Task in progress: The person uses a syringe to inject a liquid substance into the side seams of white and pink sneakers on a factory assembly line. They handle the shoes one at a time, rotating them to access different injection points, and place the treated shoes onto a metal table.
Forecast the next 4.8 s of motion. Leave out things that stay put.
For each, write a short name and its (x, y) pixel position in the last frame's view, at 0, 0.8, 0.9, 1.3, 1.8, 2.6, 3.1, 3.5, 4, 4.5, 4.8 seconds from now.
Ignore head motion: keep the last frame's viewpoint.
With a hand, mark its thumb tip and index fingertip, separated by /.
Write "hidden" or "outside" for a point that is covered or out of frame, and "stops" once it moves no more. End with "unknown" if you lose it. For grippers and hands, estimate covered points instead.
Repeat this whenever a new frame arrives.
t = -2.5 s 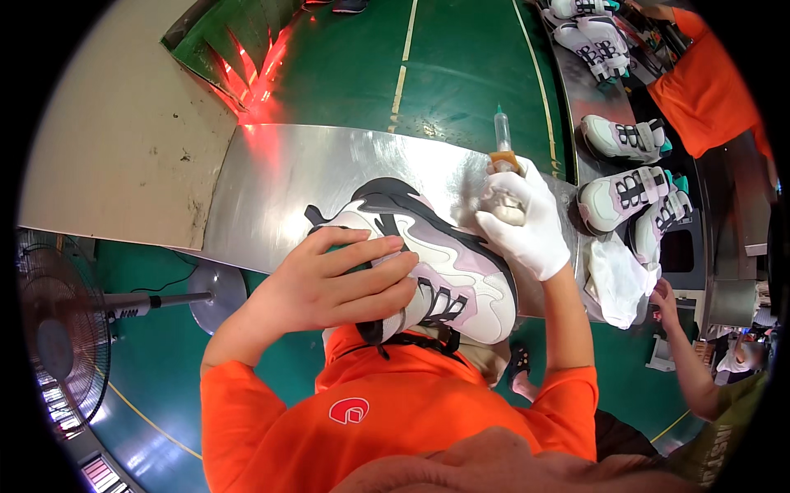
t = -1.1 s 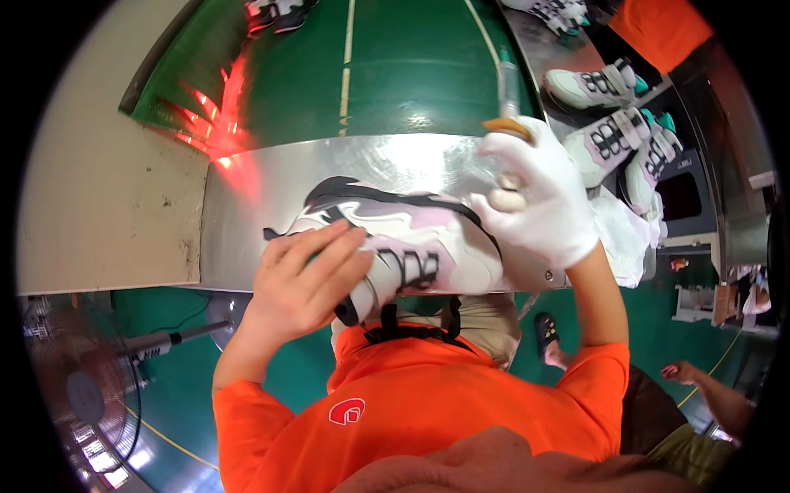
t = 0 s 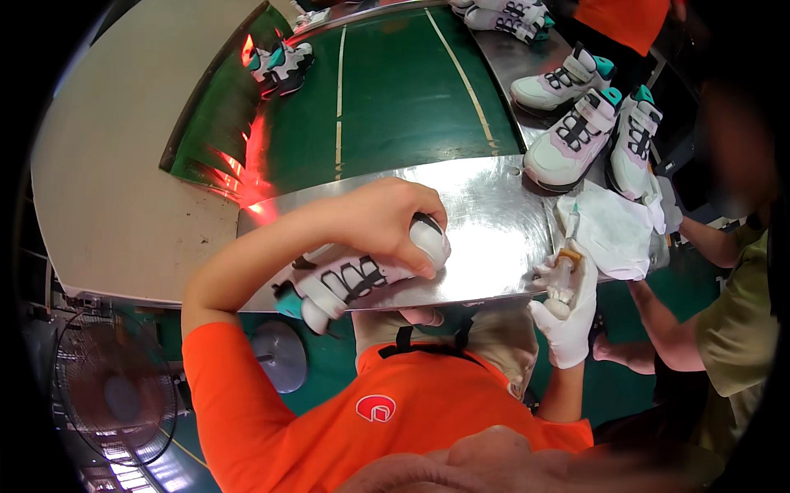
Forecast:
syringe with teal tip: (567, 256) (482, 165) (472, 161) (562, 238) (578, 252) (505, 212) (467, 201) (448, 201) (449, 208) (543, 192) (566, 252)
white and pink sneaker: (364, 271) (316, 317) (311, 321) (291, 320) (321, 298) (299, 293) (319, 238) (342, 221) (346, 224) (357, 208) (383, 72)
left hand: (425, 272)/(436, 230) (405, 275)/(407, 226) (405, 276)/(406, 225) (338, 232)/(342, 167) (390, 199)/(412, 148) (401, 202)/(421, 152) (358, 180)/(375, 138) (333, 164)/(348, 134) (329, 160)/(346, 135) (350, 141)/(364, 124) (342, 33)/(344, 35)
right hand: (527, 304)/(568, 244) (411, 232)/(486, 157) (396, 225)/(470, 153) (515, 292)/(569, 224) (575, 291)/(582, 239) (618, 364)/(538, 218) (582, 323)/(516, 196) (552, 307)/(491, 209) (543, 305)/(488, 214) (542, 258)/(554, 209) (516, 280)/(564, 251)

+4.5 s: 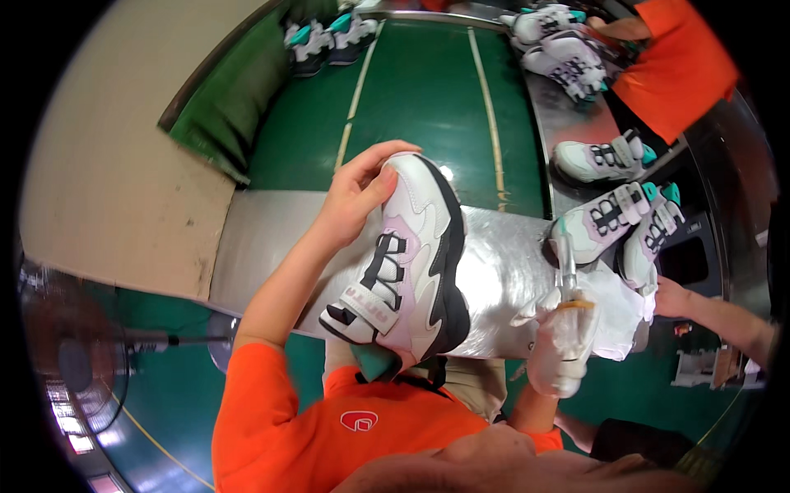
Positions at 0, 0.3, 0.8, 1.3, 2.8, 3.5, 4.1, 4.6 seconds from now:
syringe with teal tip: (568, 274) (563, 325) (570, 338) (567, 326) (502, 354) (528, 361) (523, 371) (523, 378)
white and pink sneaker: (405, 265) (429, 98) (456, 54) (445, 58) stops
white and pink sneaker: (601, 160) (601, 160) (601, 160) (597, 159) (392, 318) (398, 325) stops
left hand: (399, 169)/(412, 148) (409, 32)/(407, 34) (484, 88)/(480, 82) (601, 137)/(626, 145) (358, 356)/(366, 351) (364, 367)/(374, 361) (364, 369)/(378, 361) (369, 370)/(382, 360)
right hand: (554, 340)/(569, 288) (510, 339)/(563, 324) (510, 343)/(556, 335) (513, 332)/(562, 322) (590, 437)/(523, 359) (596, 430)/(537, 365) (575, 452)/(530, 375) (565, 464)/(526, 379)

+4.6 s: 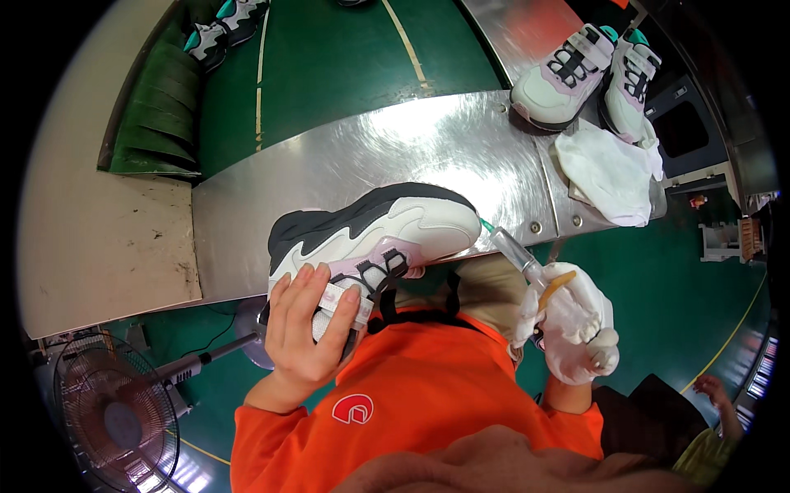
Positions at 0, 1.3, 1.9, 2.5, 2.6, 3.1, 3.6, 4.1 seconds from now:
syringe with teal tip: (525, 263) (471, 247) (516, 152) (390, 114) (386, 122) (423, 152) (502, 175) (590, 202)
white and pink sneaker: (370, 246) (365, 198) (373, 190) (333, 181) (336, 185) (337, 183) (347, 172) outside
left hand: (353, 305)/(354, 287) (443, 165)/(440, 146) (376, 115)/(393, 67) (249, 111)/(270, 97) (250, 115)/(273, 105) (250, 114)/(275, 110) (271, 92)/(291, 90) (292, 15)/(297, 26)
right hand: (608, 366)/(534, 265) (464, 353)/(472, 270) (627, 360)/(516, 178) (492, 167)/(413, 123) (496, 167)/(410, 124) (548, 207)/(447, 152) (581, 237)/(530, 175) (524, 236)/(574, 210)

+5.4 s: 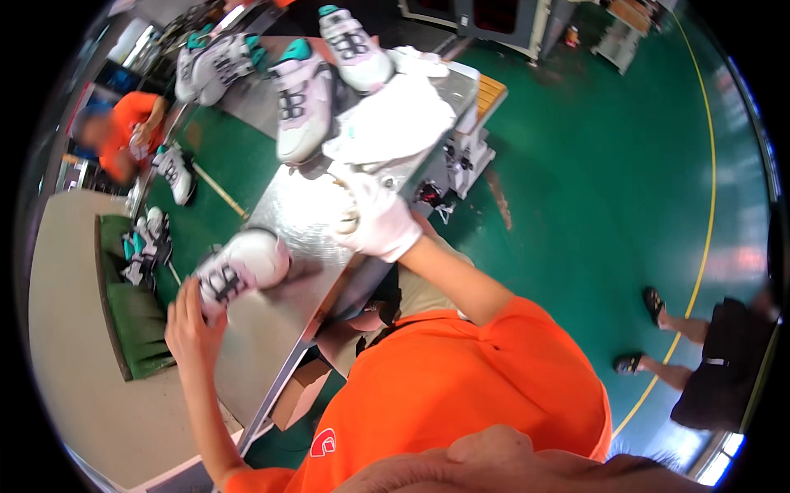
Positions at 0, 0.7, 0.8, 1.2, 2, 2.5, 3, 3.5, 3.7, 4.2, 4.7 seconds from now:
syringe with teal tip: (346, 197) (332, 195) (331, 202) (366, 175) (308, 246) (325, 240) (342, 229) (347, 236) (348, 237) (342, 255) (337, 251)
white and pink sneaker: (241, 271) (252, 286) (253, 299) (272, 302) (280, 312) (285, 311) (294, 311) (293, 309) (292, 308) (282, 302) (267, 278)
left hand: (212, 308)/(193, 275) (232, 331)/(204, 301) (241, 338)/(206, 315) (273, 351)/(242, 330) (272, 354)/(261, 340) (282, 352)/(261, 339) (296, 359)/(259, 341) (297, 360)/(260, 340) (298, 359)/(260, 340) (285, 351)/(247, 326) (250, 317)/(223, 289)
right hand: (329, 230)/(338, 174) (323, 240)/(325, 185) (324, 243)/(328, 187) (375, 217)/(366, 169) (337, 215)/(329, 225) (358, 207)/(348, 212) (409, 192)/(359, 216) (420, 227)/(368, 224) (413, 232)/(368, 226) (402, 334)/(357, 257) (384, 332)/(342, 269)

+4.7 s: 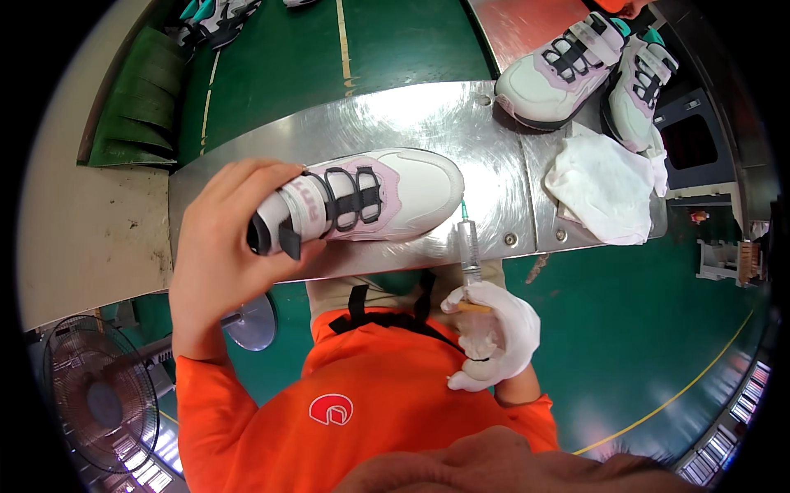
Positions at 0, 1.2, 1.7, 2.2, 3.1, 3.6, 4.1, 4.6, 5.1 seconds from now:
syringe with teal tip: (470, 259) (503, 211) (310, 127) (374, 146) outside hidden (587, 206) (585, 216) (579, 196)
white and pink sneaker: (360, 200) (317, 204) (295, 189) (304, 183) (359, 244) (376, 194) (383, 91) outside outside
left hand: (302, 241)/(296, 176) (381, 158)/(412, 92) (215, 110)/(233, 79) (221, 109)/(246, 96) (383, 211)/(397, 67) (414, 123)/(446, 46) outside outside/(349, 6) (556, 33)/(582, 46)
right hand: (437, 374)/(466, 293) (543, 416)/(526, 264) (428, 290)/(356, 126) (496, 230)/(414, 147) unknown

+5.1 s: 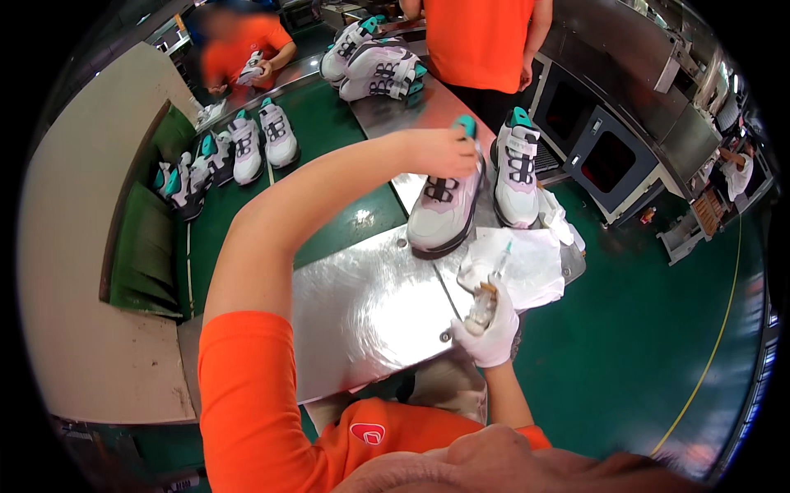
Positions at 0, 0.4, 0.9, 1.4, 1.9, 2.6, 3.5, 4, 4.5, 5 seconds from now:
syringe with teal tip: (492, 283) (495, 298) (503, 292) (497, 284) (365, 327) (350, 328) (379, 332) (407, 339) (427, 340) (435, 353)
white and pink sneaker: (444, 197) (332, 292) (323, 376) (309, 363) (301, 360) (297, 360) (304, 359) (316, 362) (326, 366) (329, 368)
left hand: (443, 162)/(465, 163) (291, 305)/(310, 281) (302, 406)/(306, 397) (292, 395)/(291, 394) (288, 385)/(288, 386) (288, 384)/(290, 384) (286, 384)/(287, 379) (291, 393)/(292, 380) (313, 410)/(302, 392) (326, 417)/(304, 396)
right hand: (453, 324)/(494, 278) (477, 338)/(501, 278) (495, 328)/(504, 275) (497, 317)/(496, 271) (439, 349)/(392, 312) (430, 344)/(369, 324) (449, 349)/(407, 324) (491, 362)/(429, 329) (517, 365)/(445, 337) (510, 390)/(449, 353)

